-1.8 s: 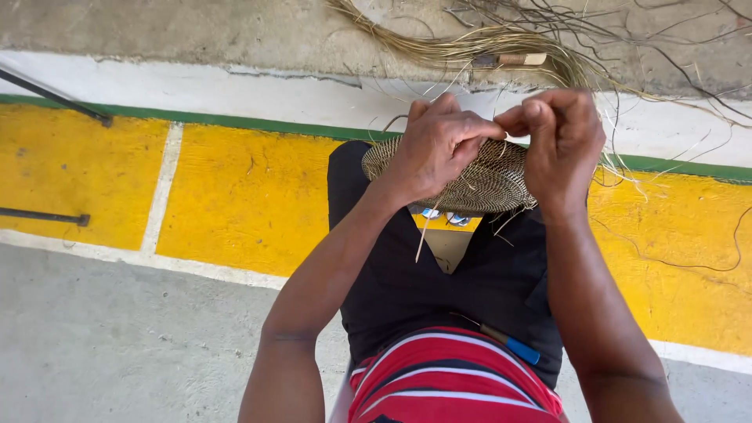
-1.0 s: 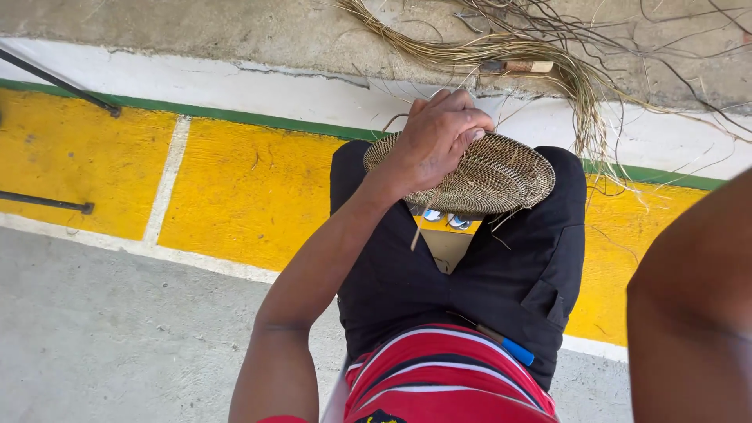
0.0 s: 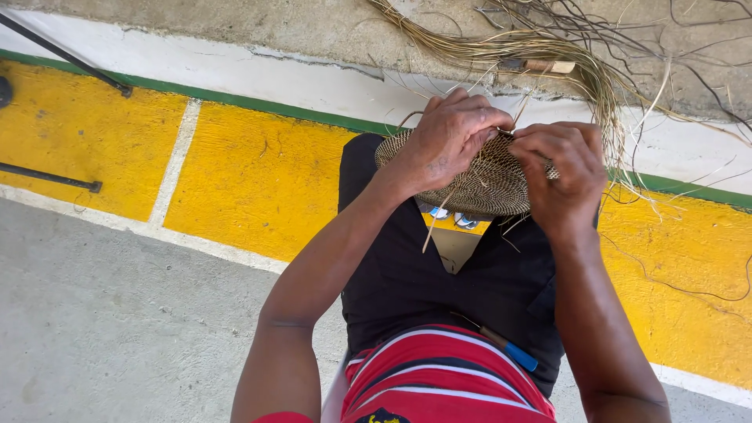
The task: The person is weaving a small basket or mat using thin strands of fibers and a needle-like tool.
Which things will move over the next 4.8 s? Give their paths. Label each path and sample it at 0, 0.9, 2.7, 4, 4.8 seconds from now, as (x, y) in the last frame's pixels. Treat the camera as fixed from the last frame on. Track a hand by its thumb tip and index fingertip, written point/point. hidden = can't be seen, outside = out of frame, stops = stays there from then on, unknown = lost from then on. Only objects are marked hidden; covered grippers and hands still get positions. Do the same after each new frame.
thin weaving fiber strand: (523, 108) (527, 266) (528, 111) (526, 254) (521, 200)
right hand: (512, 145)/(523, 143) (516, 114)/(505, 107) (664, 13)/outside (511, 154)/(512, 136) (514, 131)/(508, 119)

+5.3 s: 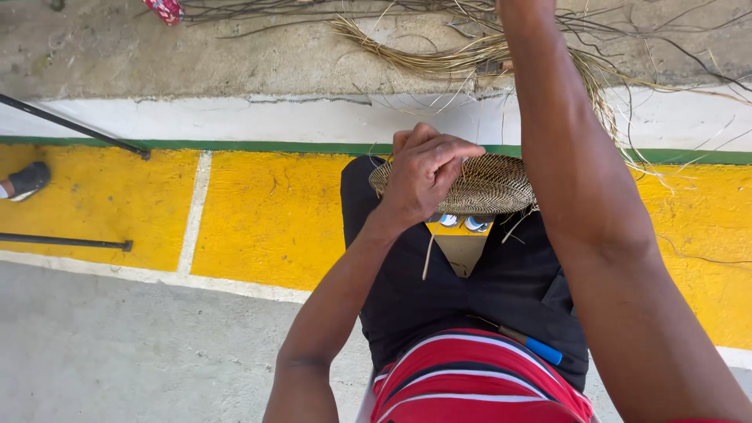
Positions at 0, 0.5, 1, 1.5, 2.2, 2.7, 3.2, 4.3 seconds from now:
oval woven basket: (463, 184) (461, 179) (450, 182) (449, 183) (456, 195) (452, 220) (449, 214) (459, 190)
thin weaving fiber strand: (495, 160) (485, 117) (475, 83) (479, 104) (522, 241) (509, 306) (543, 183) (542, 219)
left hand: (465, 161)/(481, 151) (459, 143)/(473, 136) (452, 147)/(466, 137) (452, 150)/(469, 135) (463, 178)/(484, 157) (456, 254)/(434, 250) (440, 232)/(444, 218) (484, 164)/(482, 157)

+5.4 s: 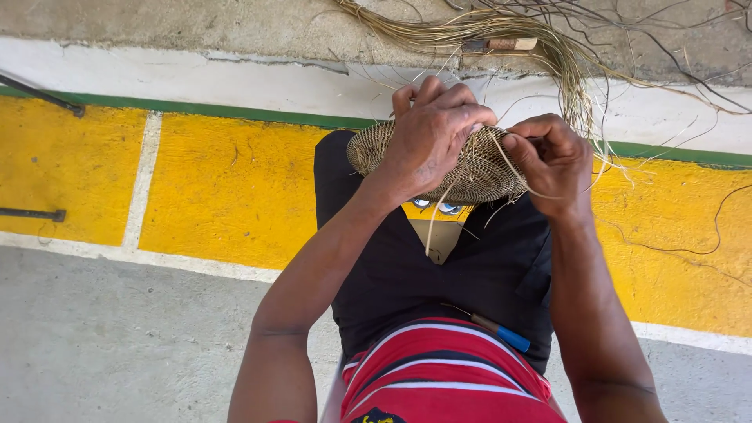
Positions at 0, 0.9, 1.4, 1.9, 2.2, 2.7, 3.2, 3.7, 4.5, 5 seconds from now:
thin weaving fiber strand: (526, 186) (523, 152) outside (517, 64) (488, 99) (502, 85) (530, 223) (480, 76) (478, 92) (477, 105)
left hand: (473, 127)/(493, 125) (476, 126)/(503, 118) (474, 131)/(496, 124) (460, 128)/(483, 116) (455, 129)/(480, 115) (461, 127)/(480, 112) (460, 132)/(487, 119) (456, 132)/(484, 122) (460, 142)/(483, 132) (455, 126)/(469, 120)
right hand: (506, 139)/(514, 137) (516, 83)/(508, 84) outside unknown

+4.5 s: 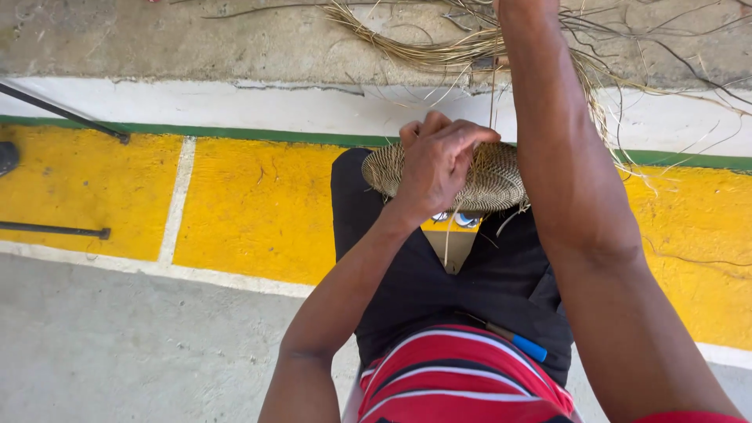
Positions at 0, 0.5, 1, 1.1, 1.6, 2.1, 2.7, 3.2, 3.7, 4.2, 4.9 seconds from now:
thin weaving fiber strand: (487, 108) (485, 121) (505, 80) (505, 80) (519, 199) (490, 177) (513, 189) (488, 85) (485, 109) (503, 69) (504, 220)
left hand: (472, 157)/(495, 147) (466, 141)/(480, 136) (462, 145)/(479, 130) (464, 145)/(480, 129) (464, 143)/(479, 131) (468, 148)/(483, 138) (476, 146)/(488, 136) (472, 148)/(486, 141) (460, 139)/(477, 129) (461, 139)/(475, 126) (462, 153)/(480, 138)

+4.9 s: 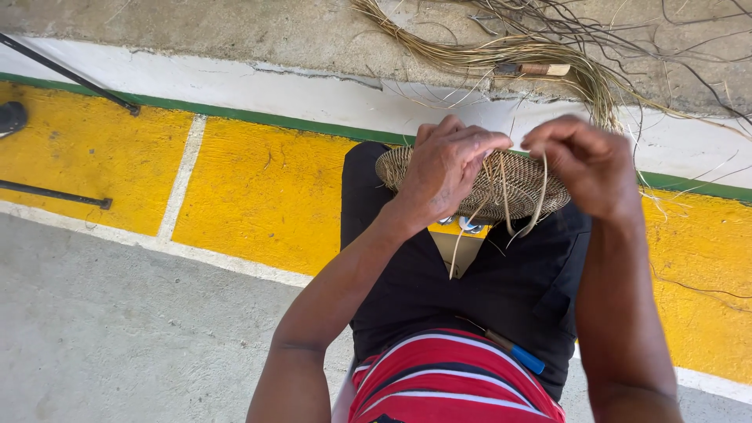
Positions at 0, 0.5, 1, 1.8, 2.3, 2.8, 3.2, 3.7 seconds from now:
oval woven basket: (474, 183) (473, 198) (472, 190) (478, 190) (458, 205) stops
thin weaving fiber strand: (523, 230) (520, 258) (522, 182) (525, 120) (546, 164) (513, 137) (537, 145) (562, 170)
left hand: (487, 157)/(508, 144) (479, 189)/(503, 171) (489, 166)/(510, 154) (484, 161)/(501, 144) (443, 201)/(447, 174) (448, 212)/(447, 197) (451, 232)/(454, 218) (447, 229)/(464, 214)
right hand: (528, 147)/(526, 139) (525, 122)/(522, 122) (510, 135)/(505, 132) (583, 101)/(574, 103) (519, 217)/(521, 207) (482, 220)/(496, 209) (487, 219)/(503, 216) (488, 235)/(502, 222)

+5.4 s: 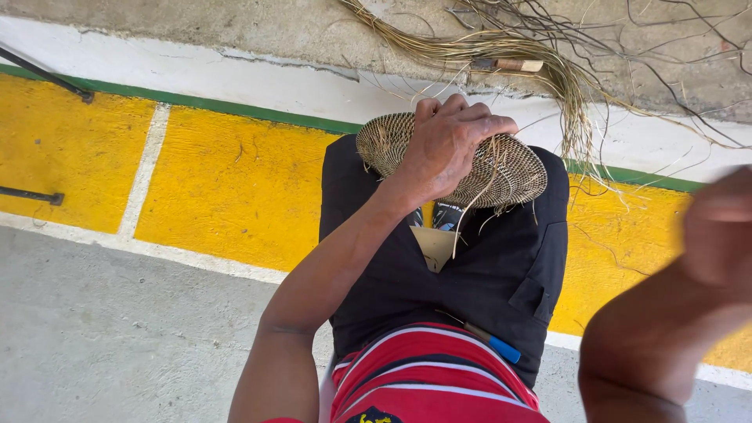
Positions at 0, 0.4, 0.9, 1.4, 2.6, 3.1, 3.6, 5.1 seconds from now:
thin weaving fiber strand: hidden (532, 115) (538, 118) (539, 227) (536, 222) (534, 170) (530, 106) (533, 100)

